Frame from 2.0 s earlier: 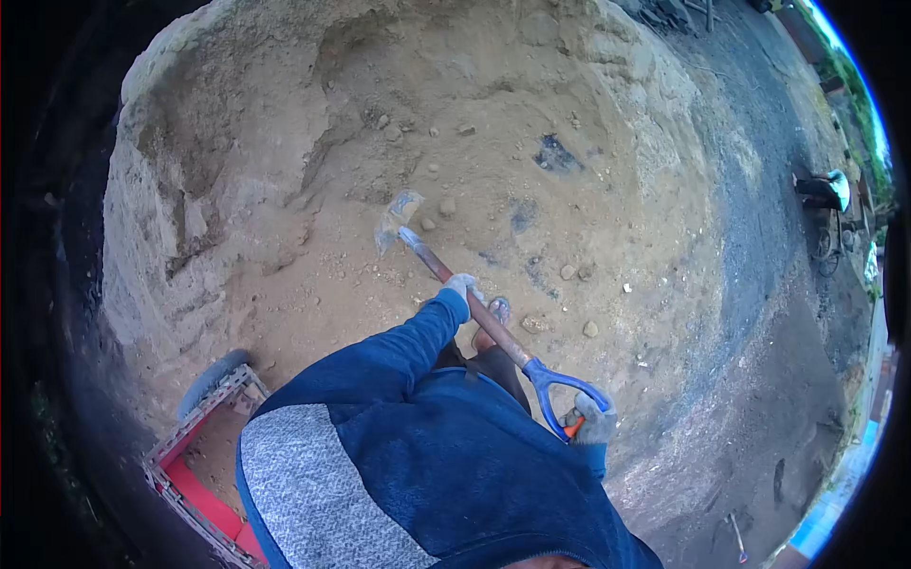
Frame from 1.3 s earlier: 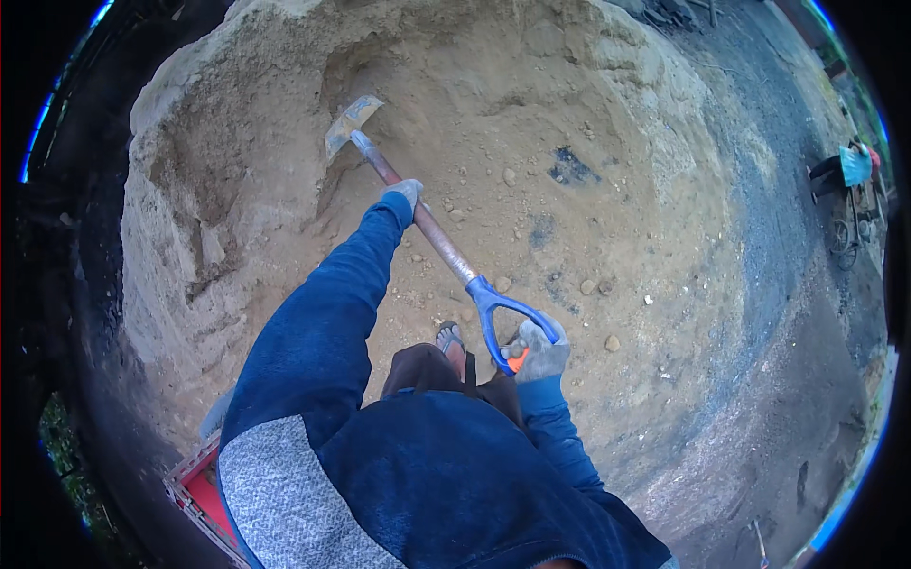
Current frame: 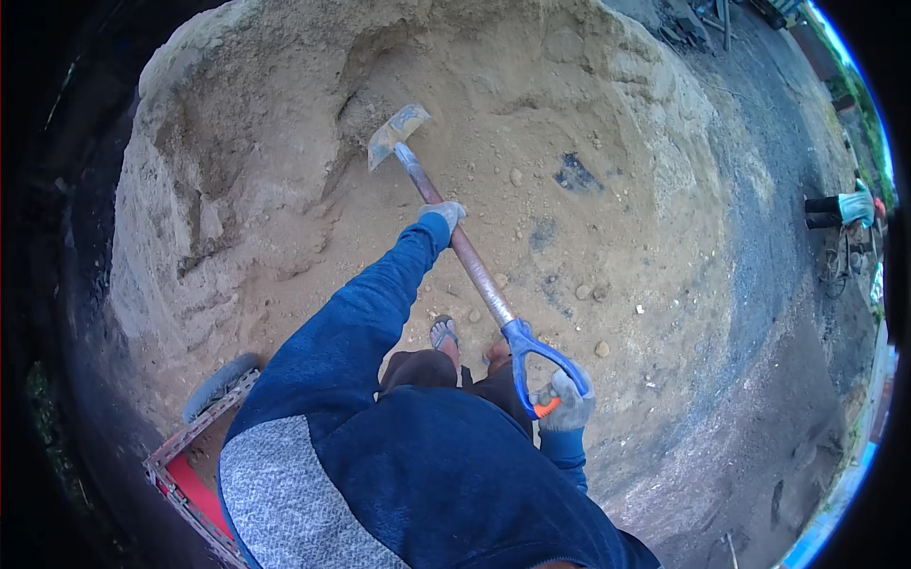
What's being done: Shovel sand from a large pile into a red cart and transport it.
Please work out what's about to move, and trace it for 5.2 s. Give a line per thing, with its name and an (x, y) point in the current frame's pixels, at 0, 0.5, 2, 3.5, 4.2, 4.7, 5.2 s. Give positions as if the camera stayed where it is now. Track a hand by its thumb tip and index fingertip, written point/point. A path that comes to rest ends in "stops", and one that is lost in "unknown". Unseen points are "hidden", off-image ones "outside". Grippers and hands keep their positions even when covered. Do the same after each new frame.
shovel with blue D-handle: (467, 256) (444, 229) (529, 322) (508, 328) (540, 349) (554, 306) (539, 358)
left hand: (459, 209)/(454, 216) (430, 174)/(412, 179) (512, 295)/(505, 303) (509, 309)/(503, 313) (540, 342)/(530, 349) (548, 286)/(537, 288) (529, 339)/(527, 344)
right hand: (562, 374)/(563, 375) (536, 339)/(535, 334) (638, 377)/(636, 373) (596, 394)/(598, 387) (616, 416)/(616, 418) (604, 380)/(601, 386) (624, 408)/(624, 409)

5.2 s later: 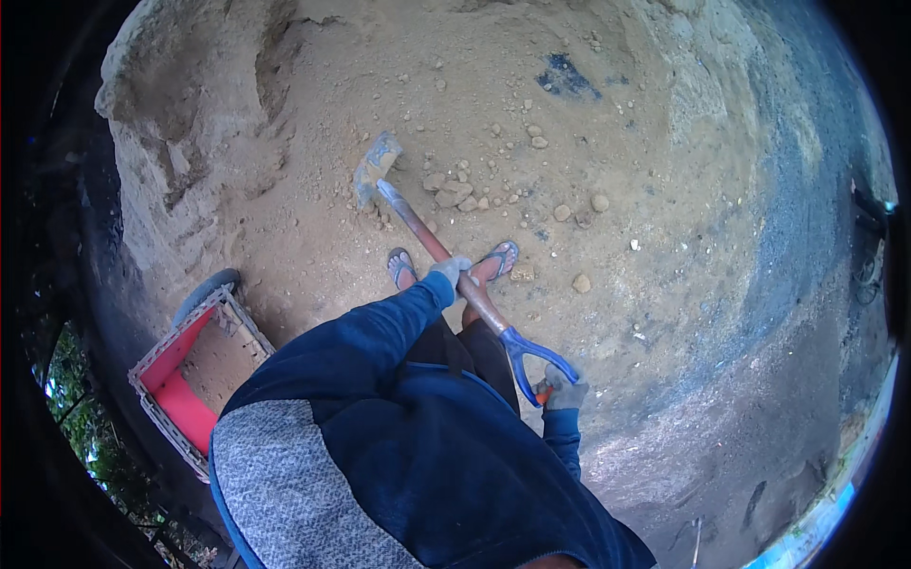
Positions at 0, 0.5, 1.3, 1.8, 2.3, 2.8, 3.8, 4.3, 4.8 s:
shovel with blue D-handle: (464, 284) (514, 318) (478, 332) (470, 322) (476, 295) (500, 293) (492, 304) (486, 256) (485, 319)
left hand: (467, 261)/(466, 265) (534, 304)/(532, 309) (504, 316)/(506, 316) (482, 293)/(480, 300) (480, 267)/(478, 273) (515, 283)/(507, 274) (498, 281)/(493, 279) (502, 239)/(487, 234) (496, 301)/(481, 292)
right hand: (554, 368)/(555, 368) (614, 402)/(618, 397) (556, 435)/(559, 436) (526, 406)/(534, 400) (527, 398)/(527, 399) (524, 418)/(520, 423) (504, 410)/(502, 414) (513, 365)/(512, 370) (516, 423)/(518, 424)

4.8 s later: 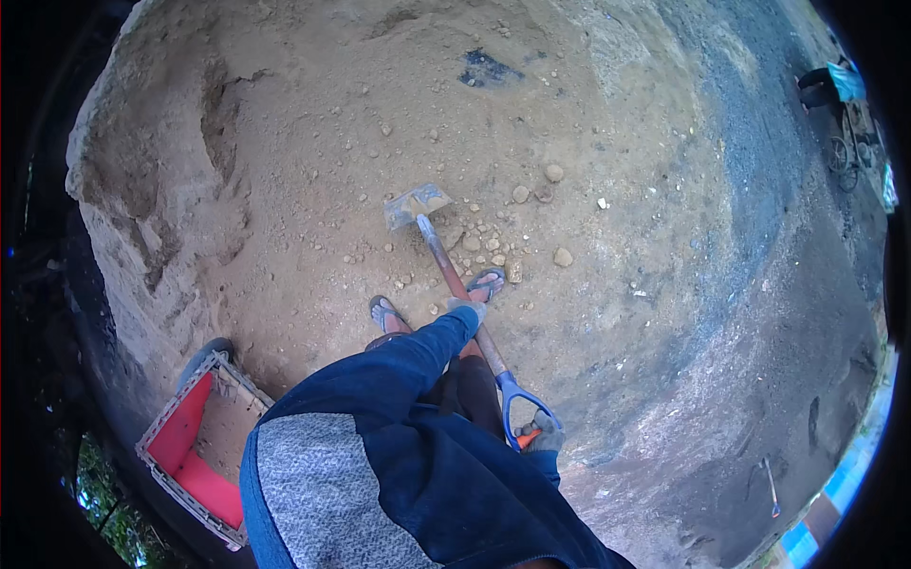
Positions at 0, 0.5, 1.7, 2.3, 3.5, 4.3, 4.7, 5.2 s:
shovel with blue D-handle: (470, 313) (481, 327) (507, 278) (465, 343) (540, 304) (597, 350) (508, 473) (472, 520)
bunch of sand clods: hidden hidden (466, 248) (466, 248) (491, 238) (464, 323) (429, 536) hidden
left hand: (480, 296)/(463, 292) (500, 315)/(493, 316) (528, 279)/(514, 276) (469, 283)/(466, 290) (517, 273)/(518, 280) (579, 318)/(583, 325) (473, 463)/(484, 464) (429, 495)/(435, 495)
right hand: (534, 409)/(537, 410) (553, 425)/(556, 424) (503, 378)/(496, 378) (539, 484)/(528, 470) (616, 356)/(622, 353) (698, 398)/(704, 391) (602, 435)/(601, 425) (538, 551)/(530, 541)

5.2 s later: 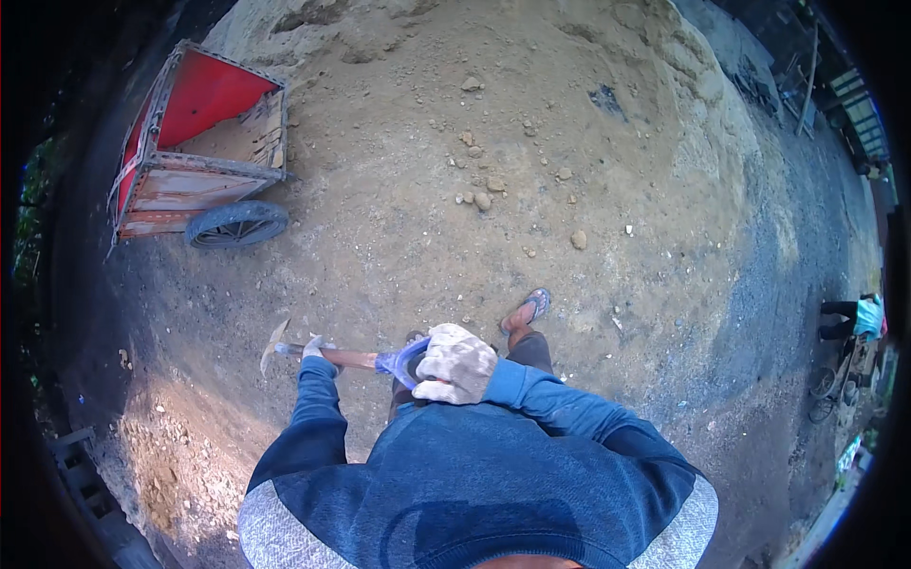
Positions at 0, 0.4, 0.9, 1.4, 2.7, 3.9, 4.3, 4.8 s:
shovel with blue D-handle: (353, 358) (522, 245) (510, 137) (526, 198) (609, 195) (581, 246) (604, 205) (609, 182)
left hand: (317, 335)/(322, 341) (497, 211)/(497, 214) (516, 144)/(515, 151) (528, 198)/(526, 203) (604, 197)/(603, 203) (569, 286)/(563, 287) (613, 234)/(607, 237) (612, 204)/(607, 212)
right hand: (431, 395)/(433, 371) (608, 308)/(609, 305) (554, 175)/(556, 177) (604, 242)/(607, 245) (689, 237)/(690, 240) (623, 219)/(651, 221) (585, 198)/(607, 185) (630, 210)/(644, 179)

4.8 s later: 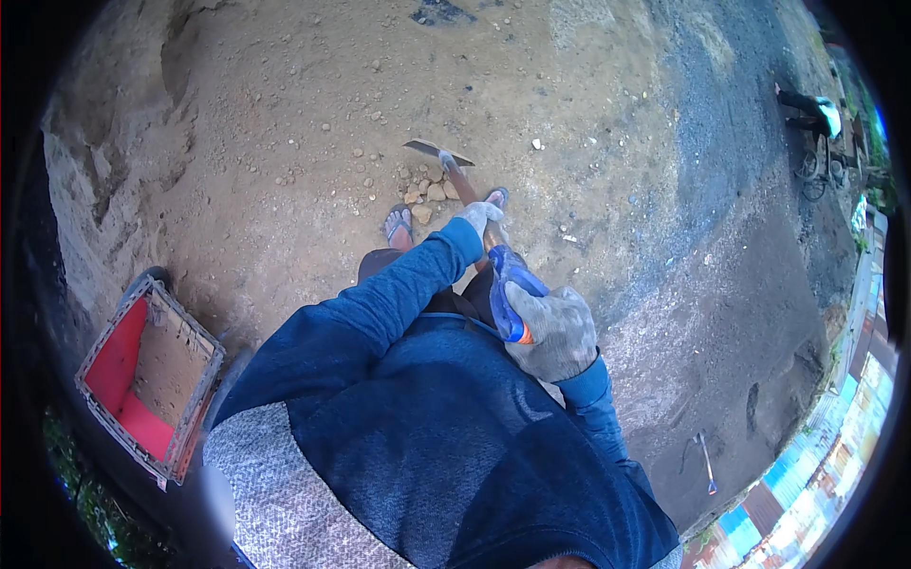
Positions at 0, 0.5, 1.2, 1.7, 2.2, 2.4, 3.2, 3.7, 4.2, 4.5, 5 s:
shovel with blue D-handle: (481, 228) (553, 234) (504, 185) (362, 435) (526, 253) (571, 207) (388, 407) (341, 173) (185, 42) (206, 34) (276, 68)
bunch of sand clods: (428, 195) (407, 189) (387, 185) (362, 532) hidden hidden hidden hidden hidden hidden hidden
left hand: (500, 209)/(499, 213) (536, 211)/(540, 220) (486, 168)/(490, 174) (333, 448)/(338, 440) (545, 237)/(549, 240) (591, 195)/(591, 199) (358, 407)/(367, 406) (305, 139)/(309, 146) (179, 28)/(179, 35) (197, 25)/(197, 29) (273, 54)/(271, 58)
right hand: (512, 335)/(515, 292) (656, 293)/(657, 292) (604, 184)/(606, 182) (386, 388)/(377, 371) (655, 247)/(657, 244) (693, 219)/(693, 217) (444, 397)/(429, 389) (498, 212)/(496, 212) (254, 29)/(257, 32) (258, 18)/(265, 19) (333, 60)/(340, 65)

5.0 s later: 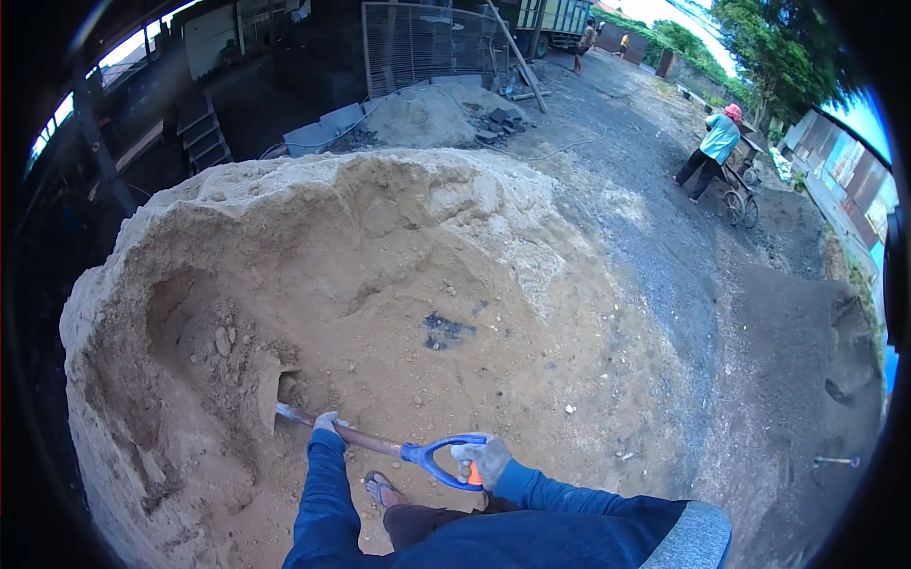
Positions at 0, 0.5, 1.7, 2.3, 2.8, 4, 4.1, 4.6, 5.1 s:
shovel with blue D-handle: (367, 441) (423, 454) (339, 422) (477, 494) (378, 498) (492, 487) (482, 483) (502, 475) (543, 465)
left hand: (334, 412)/(334, 417) (384, 424)/(390, 433) (321, 388)/(321, 393) (460, 475)/(463, 480) (337, 472)/(346, 475) (479, 480)/(480, 484) (466, 474)/(470, 479) (506, 466)/(498, 472) (542, 452)/(534, 460)
right hand: (457, 448)/(459, 448) (555, 460)/(547, 445) (435, 454)/(438, 458) (596, 472)/(592, 464) (466, 492)/(463, 482) (597, 460)/(597, 458) (588, 465)/(589, 463) (620, 469)/(624, 470) (648, 474)/(654, 478)

